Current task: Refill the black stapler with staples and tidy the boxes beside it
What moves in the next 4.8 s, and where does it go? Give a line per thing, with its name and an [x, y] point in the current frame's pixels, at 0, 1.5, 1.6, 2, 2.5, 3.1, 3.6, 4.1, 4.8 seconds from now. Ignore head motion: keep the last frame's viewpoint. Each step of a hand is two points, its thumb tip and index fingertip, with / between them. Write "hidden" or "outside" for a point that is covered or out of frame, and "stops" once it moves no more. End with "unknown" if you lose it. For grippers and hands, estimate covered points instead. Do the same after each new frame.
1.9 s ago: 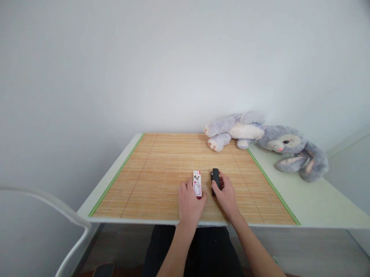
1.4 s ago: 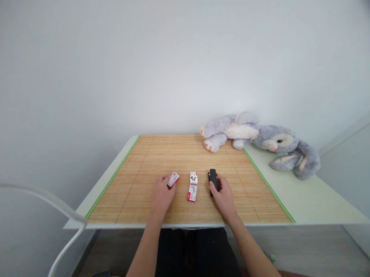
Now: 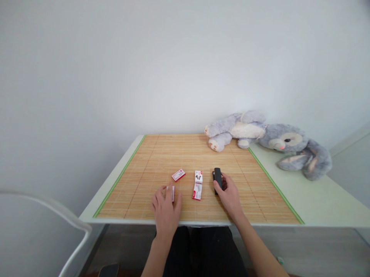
black stapler: [217, 179] [195, 187] [197, 185] [209, 185] stops
red and white staple box with sliding tray: [197, 192] [197, 192] [197, 192] [197, 192] [197, 192] [202, 199] [203, 200] [196, 201] [196, 201]
strip of silver staples: hidden hidden hidden hidden hidden hidden [196, 202] [193, 187] hidden
left hand: [179, 195]/[174, 184] [199, 203]/[197, 192] [199, 203]/[198, 191] [201, 204]/[197, 191] [198, 213]/[198, 199] [195, 210]/[195, 199] [192, 212]/[188, 193] [192, 211]/[190, 189] [191, 209]/[190, 197]
right hand: [217, 181]/[220, 173] [188, 188]/[190, 183] [190, 183]/[191, 182] [234, 179]/[228, 177] [235, 195]/[230, 194] [213, 208]/[211, 197] [210, 201]/[209, 190] [195, 188]/[196, 188] [195, 197]/[195, 198]

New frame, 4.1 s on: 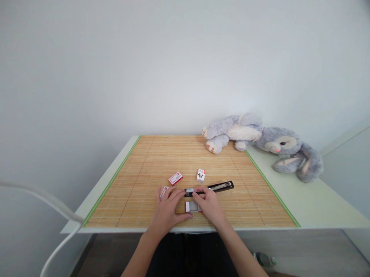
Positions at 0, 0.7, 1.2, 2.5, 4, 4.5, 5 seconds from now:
black stapler: [209, 189] [209, 189] [209, 189] [209, 189] [199, 189] [194, 188] [214, 193]
red and white staple box with sliding tray: [195, 206] [195, 206] [194, 207] [196, 208] [195, 209] [195, 209] [175, 200]
left hand: [189, 216]/[188, 194] [189, 214]/[187, 202] [188, 214]/[188, 202] [189, 216]/[191, 204] [191, 216]/[188, 194] [191, 217]/[191, 197] [176, 205]/[171, 203]
right hand: [193, 193]/[194, 192] [193, 202]/[193, 203] [193, 207]/[192, 208] [201, 214]/[198, 212] [201, 187]/[203, 180] [191, 192]/[192, 186] [211, 194]/[212, 189]

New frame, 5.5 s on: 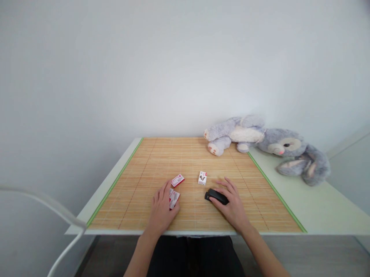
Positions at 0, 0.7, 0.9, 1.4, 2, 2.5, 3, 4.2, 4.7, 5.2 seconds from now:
black stapler: [217, 196] [216, 196] [217, 197] [217, 196] [217, 197] [217, 197] [212, 196] [157, 196] stops
small white box with black picture: [202, 178] [202, 178] [202, 178] [202, 178] [184, 177] [156, 182] [151, 184] stops
red and white staple box: [177, 181] [159, 183] [148, 184] stops
red and white staple box: [171, 194] hidden hidden hidden [140, 200] stops
red and white staple box with sliding tray: [174, 200] [162, 198] [150, 200] stops
left hand: [175, 200]/[173, 181] [166, 200]/[162, 185] [154, 199]/[149, 186] [155, 196]/[151, 184] [184, 183]/[189, 179] [151, 187]/[158, 184] [142, 189]/[143, 183] [145, 190]/[144, 184] [141, 190]/[140, 184] [197, 195]/[191, 180]
right hand: [213, 198]/[214, 192] [214, 198]/[214, 192] [214, 198]/[214, 192] [213, 198]/[214, 192] [213, 198]/[214, 192] [213, 198]/[214, 193] [209, 204]/[211, 192] [154, 215]/[158, 198] [162, 214]/[166, 192] [205, 197]/[211, 181]

